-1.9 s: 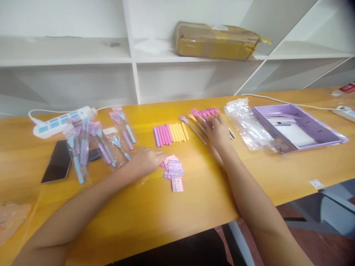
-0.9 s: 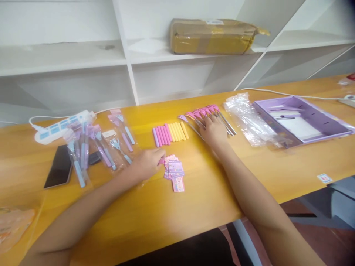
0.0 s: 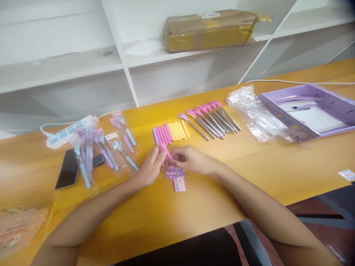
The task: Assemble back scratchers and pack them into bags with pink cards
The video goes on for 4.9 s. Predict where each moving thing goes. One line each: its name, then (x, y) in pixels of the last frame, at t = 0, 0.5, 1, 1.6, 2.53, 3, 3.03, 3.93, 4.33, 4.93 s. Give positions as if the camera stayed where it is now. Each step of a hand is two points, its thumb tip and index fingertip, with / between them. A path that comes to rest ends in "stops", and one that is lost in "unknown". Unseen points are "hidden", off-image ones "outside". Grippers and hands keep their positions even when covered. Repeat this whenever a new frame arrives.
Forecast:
pink handle grip: (166, 152) (177, 142) (167, 134) stops
purple-headed metal back scratcher: (123, 133) (123, 133) (123, 133) (122, 136) (120, 134) (128, 144) (129, 144) (152, 174) (151, 182) (152, 191)
purple handle grip: (129, 146) (129, 146) (129, 146) (130, 148) (128, 146) (130, 156) (131, 157) (138, 189) (130, 199) (136, 214)
clear plastic bag: (123, 134) (123, 134) (123, 134) (122, 137) (121, 135) (128, 143) (129, 144) (151, 169) (147, 182) (148, 198)
pink card: (115, 121) (115, 121) (115, 121) (114, 123) (114, 118) (130, 125) (131, 125) (177, 144) (176, 154) (170, 159)
left hand: (164, 152)/(168, 148) (161, 159)/(162, 155) (162, 162)/(164, 162) (123, 136)/(123, 133) (120, 130)/(113, 124) unknown
right hand: (170, 163)/(173, 164) (177, 147)/(180, 151) (165, 138)/(171, 142) (161, 147)/(165, 152) (159, 151)/(167, 158) (176, 159)/(185, 170) (177, 157)/(186, 168) (176, 147)/(179, 139) (174, 154)/(172, 145) (175, 154)/(170, 153)

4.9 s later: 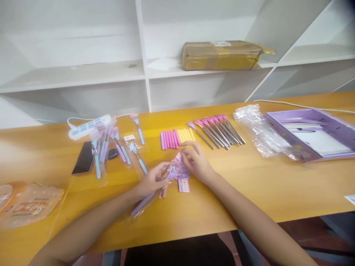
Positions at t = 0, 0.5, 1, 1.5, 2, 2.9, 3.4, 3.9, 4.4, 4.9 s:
purple-headed metal back scratcher: (159, 185) (158, 186) (157, 187) (155, 187) (157, 186) (172, 175) (172, 172) (174, 171) (183, 179) (184, 182)
purple handle grip: (143, 204) (142, 203) (141, 204) (138, 204) (143, 203) (158, 191) (161, 189) (163, 182) (168, 190) (168, 193)
clear plastic bag: (157, 188) (156, 187) (154, 187) (154, 185) (156, 185) (296, 80) (263, 127) (256, 133) hidden hidden
pink card: (178, 160) (178, 159) (179, 159) (180, 161) (177, 163) (183, 168) stops
left hand: (173, 180)/(175, 165) (172, 179)/(174, 165) (171, 181)/(174, 166) (167, 176)/(172, 165) (169, 177)/(175, 167) (173, 187)/(177, 186) (170, 177)/(175, 181) (170, 177)/(174, 180) (170, 193)/(174, 197) (167, 197)/(172, 202)
right hand: (183, 155)/(179, 153) (183, 156)/(181, 152) (183, 156)/(182, 157) (188, 154)/(191, 158) (184, 155)/(185, 165) (265, 106)/(268, 103) (268, 118)/(274, 112) (192, 163)/(193, 159) (171, 180)/(179, 190) (173, 178)/(174, 187)

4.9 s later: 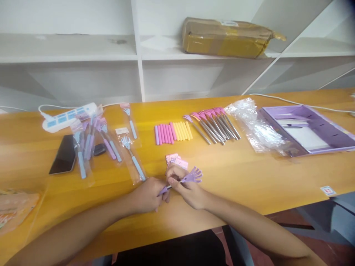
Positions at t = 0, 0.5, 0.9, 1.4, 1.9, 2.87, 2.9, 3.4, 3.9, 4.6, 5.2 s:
purple-headed metal back scratcher: (180, 183) (187, 199) (190, 214) (196, 220) (193, 210) (180, 189) (181, 190) (182, 190) (183, 188) (186, 192) (184, 190)
purple handle grip: (163, 192) (166, 200) (170, 207) (172, 211) hidden hidden hidden (164, 187) stops
right hand: (169, 181)/(170, 188) (164, 215)/(189, 200) (171, 225)/(196, 214) (175, 228)/(200, 221) (174, 219)/(192, 216) (167, 185)/(180, 197) (168, 184)/(180, 197) (172, 182)/(183, 198) (174, 179)/(186, 196) (168, 182)/(181, 199) (169, 179)/(181, 194)

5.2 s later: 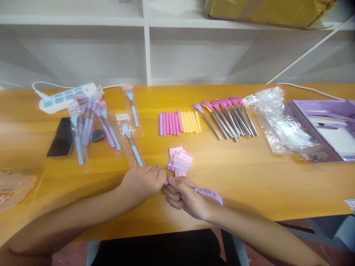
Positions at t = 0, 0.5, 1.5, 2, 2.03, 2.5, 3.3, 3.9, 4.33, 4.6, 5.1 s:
purple-headed metal back scratcher: (186, 188) (184, 187) hidden hidden hidden (312, 100) (259, 106) (257, 107) (258, 108) (289, 106) (289, 106)
purple-headed metal back scratcher: (207, 120) (207, 120) (207, 120) (207, 120) (207, 120) (207, 120) (207, 120) (207, 120) (207, 120) (207, 118) (226, 110)
purple handle grip: (165, 183) (162, 176) (94, 127) (139, 165) (140, 165) (140, 161) stops
left hand: (156, 168)/(153, 180) (156, 160)/(150, 172) (98, 124)/(98, 138) (141, 153)/(137, 164) (141, 153)/(137, 164) (139, 153)/(137, 163) stops
right hand: (170, 176)/(181, 192) (174, 174)/(184, 192) (210, 182)/(213, 198) (326, 99)/(317, 113) (319, 99)/(317, 111) (278, 109)/(287, 104) (253, 112)/(248, 111) (250, 114)/(246, 112) (256, 109)/(253, 106) (214, 115)/(215, 117) (227, 112)/(224, 115)

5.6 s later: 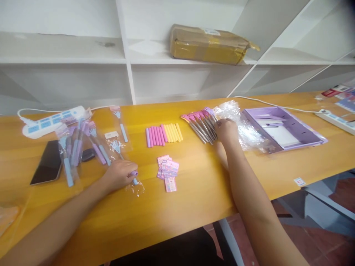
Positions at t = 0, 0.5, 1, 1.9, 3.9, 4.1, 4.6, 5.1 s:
purple-headed metal back scratcher: (220, 117) (220, 117) (220, 117) (221, 123) (231, 119) (223, 122) (220, 123) (219, 123)
purple handle grip: (134, 174) (134, 173) (139, 173) (141, 174) (143, 174) stops
left hand: (131, 169)/(128, 176) (132, 168)/(129, 176) (143, 169)/(145, 179) (146, 173)/(144, 184) (148, 174)/(146, 184) stops
right hand: (216, 124)/(215, 124) (216, 123)/(216, 123) (179, 140)/(180, 143) (216, 123)/(217, 125) (228, 122)/(225, 123) (223, 122)/(220, 123) (219, 123)/(217, 122) (219, 122)/(217, 123)

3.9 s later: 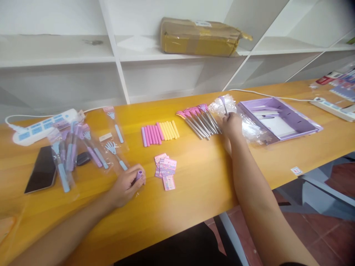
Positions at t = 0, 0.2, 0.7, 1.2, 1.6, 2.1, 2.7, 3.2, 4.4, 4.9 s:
purple-headed metal back scratcher: (227, 113) (218, 117) (215, 118) stops
purple handle grip: (140, 175) (140, 175) (140, 176) (141, 175) (136, 178) (140, 189) (174, 124) (181, 130) (175, 129) (175, 129)
left hand: (144, 175)/(143, 185) (144, 175)/(143, 185) (145, 176)/(143, 185) (145, 176)/(143, 185) (137, 175)/(143, 182) (143, 178)/(142, 191) (138, 173)/(143, 179) (153, 153)/(147, 123) (152, 150)/(147, 124) (150, 147)/(146, 125)
right hand: (224, 116)/(221, 117) (219, 117)/(216, 118) (214, 118)/(213, 118) (215, 117)/(213, 118) (213, 113)/(208, 113) (146, 206)/(132, 177) (171, 135)/(173, 108) (183, 140)/(175, 120) (178, 139)/(169, 119) (178, 140)/(168, 120)

